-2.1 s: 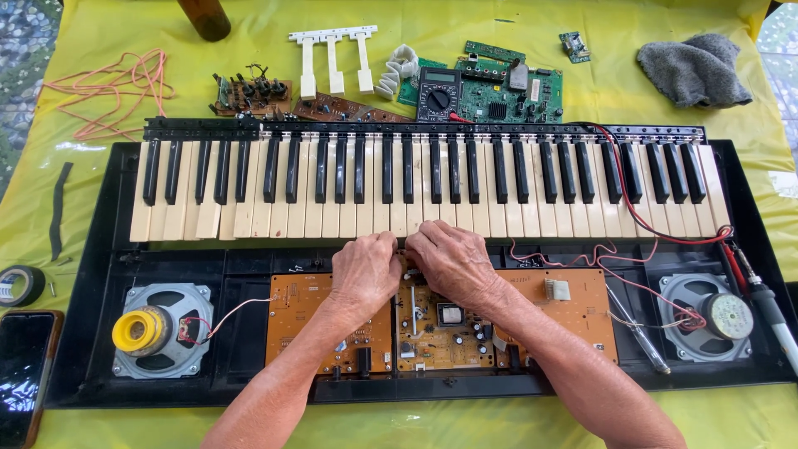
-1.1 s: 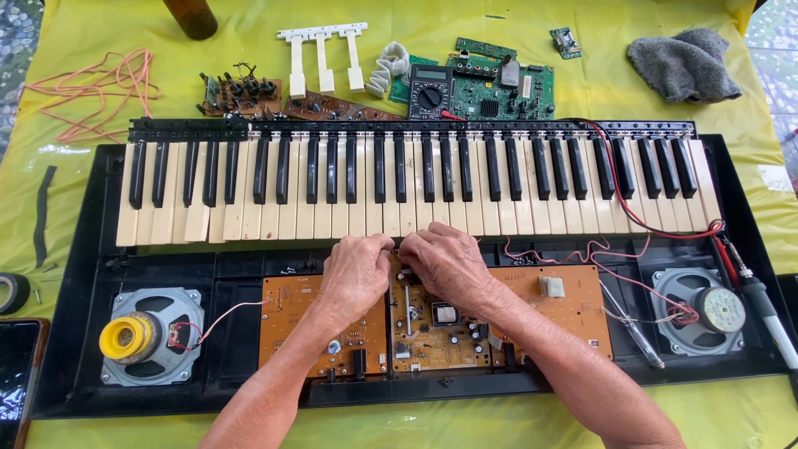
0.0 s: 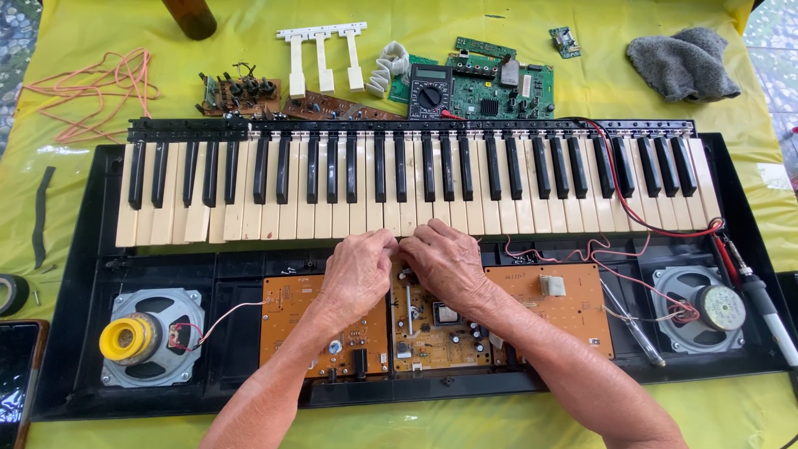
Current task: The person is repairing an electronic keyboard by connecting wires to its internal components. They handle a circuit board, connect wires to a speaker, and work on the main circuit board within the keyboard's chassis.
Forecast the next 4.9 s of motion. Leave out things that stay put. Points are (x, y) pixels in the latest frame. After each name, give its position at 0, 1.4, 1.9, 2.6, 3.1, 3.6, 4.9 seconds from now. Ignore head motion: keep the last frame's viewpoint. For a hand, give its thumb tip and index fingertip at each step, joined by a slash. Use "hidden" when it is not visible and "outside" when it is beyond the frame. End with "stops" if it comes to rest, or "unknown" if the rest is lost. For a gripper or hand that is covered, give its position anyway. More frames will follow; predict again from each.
thin pink speaker wire: (530, 252) (531, 251) (532, 251) (543, 251) (548, 251) (548, 253) (541, 266)
left hand: (383, 256)/(395, 256) (382, 248)/(392, 252) (378, 245)/(396, 244) (383, 252)/(397, 256) (396, 249)/(402, 262) (399, 251)/(411, 260) (393, 259)/(402, 267)

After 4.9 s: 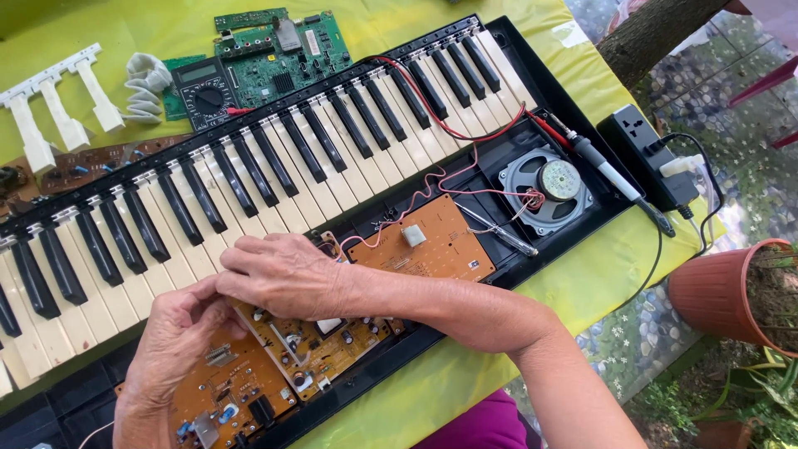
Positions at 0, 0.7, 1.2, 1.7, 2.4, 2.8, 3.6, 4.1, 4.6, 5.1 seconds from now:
yellow power supply circuit board: (318, 324) (299, 328) (294, 331) (292, 328) (295, 328) (295, 328) (293, 326) (297, 326) stops
thin pink speaker wire: (387, 224) (365, 219) (357, 220) (338, 240) (342, 234) (335, 238) (387, 196) (351, 235) (331, 249) (379, 199)
left hand: (234, 297)/(251, 297) (215, 291)/(242, 273) (234, 281)/(239, 300) (231, 280)/(238, 302) (232, 278)/(237, 292) (235, 278)/(248, 278) (230, 278)/(248, 282) (241, 275)/(249, 273) (228, 275)/(236, 265) (225, 278)/(230, 275)
right hand: (237, 283)/(233, 280) (235, 267)/(233, 281) (221, 275)/(220, 279) (230, 273)/(238, 276) (256, 270)/(245, 269) (237, 261)/(251, 267) (259, 248)/(263, 249) (259, 268)/(269, 274) (260, 275)/(267, 276) (244, 271)/(259, 266)

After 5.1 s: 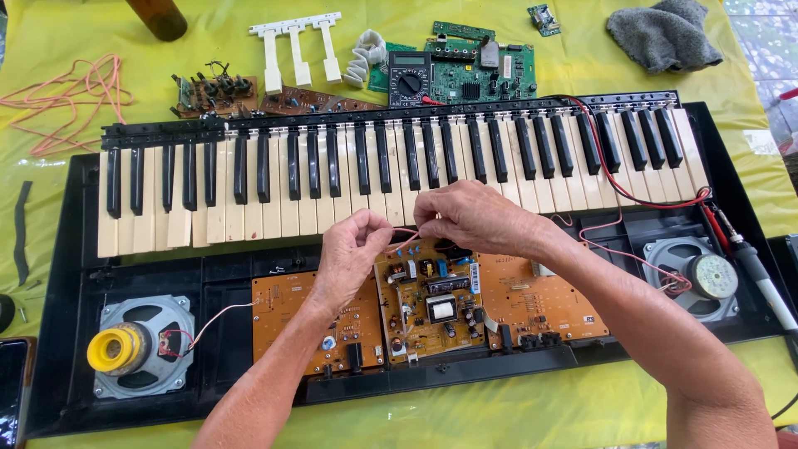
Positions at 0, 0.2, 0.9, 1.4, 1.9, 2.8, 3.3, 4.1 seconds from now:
thin pink speaker wire: (561, 220) (555, 221) (554, 220) (552, 221) (546, 221) (535, 225) (514, 226) (516, 226)
left hand: (389, 230)/(392, 230) (395, 232)/(396, 232) (405, 233)/(397, 235) (411, 240)/(404, 235) (409, 240)/(406, 227) (409, 240)/(404, 231) (403, 234)/(397, 235) (384, 230)/(401, 217)
right hand: (417, 231)/(428, 232) (411, 221)/(421, 223) (419, 226)/(421, 227) (431, 220)/(439, 222) (441, 202)/(452, 208) (428, 236)/(430, 238) (381, 223)/(392, 227) (396, 227)/(398, 212)

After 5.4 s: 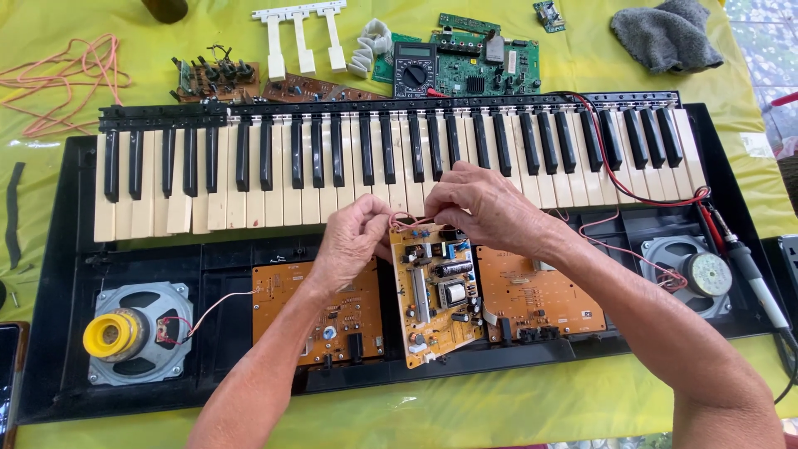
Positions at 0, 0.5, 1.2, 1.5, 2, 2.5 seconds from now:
thin pink speaker wire: (559, 215) (548, 218) (550, 216) (559, 217) (595, 225) (589, 223)
left hand: (393, 215)/(398, 220) (370, 225)/(375, 231) (379, 234)/(385, 234) (397, 239)/(409, 226) (388, 240)/(405, 234) (387, 240)/(407, 232)
right hand: (431, 215)/(431, 218) (429, 207)/(437, 210) (433, 222)/(436, 224) (438, 212)/(440, 213) (507, 218)/(501, 210) (526, 220)/(516, 217)

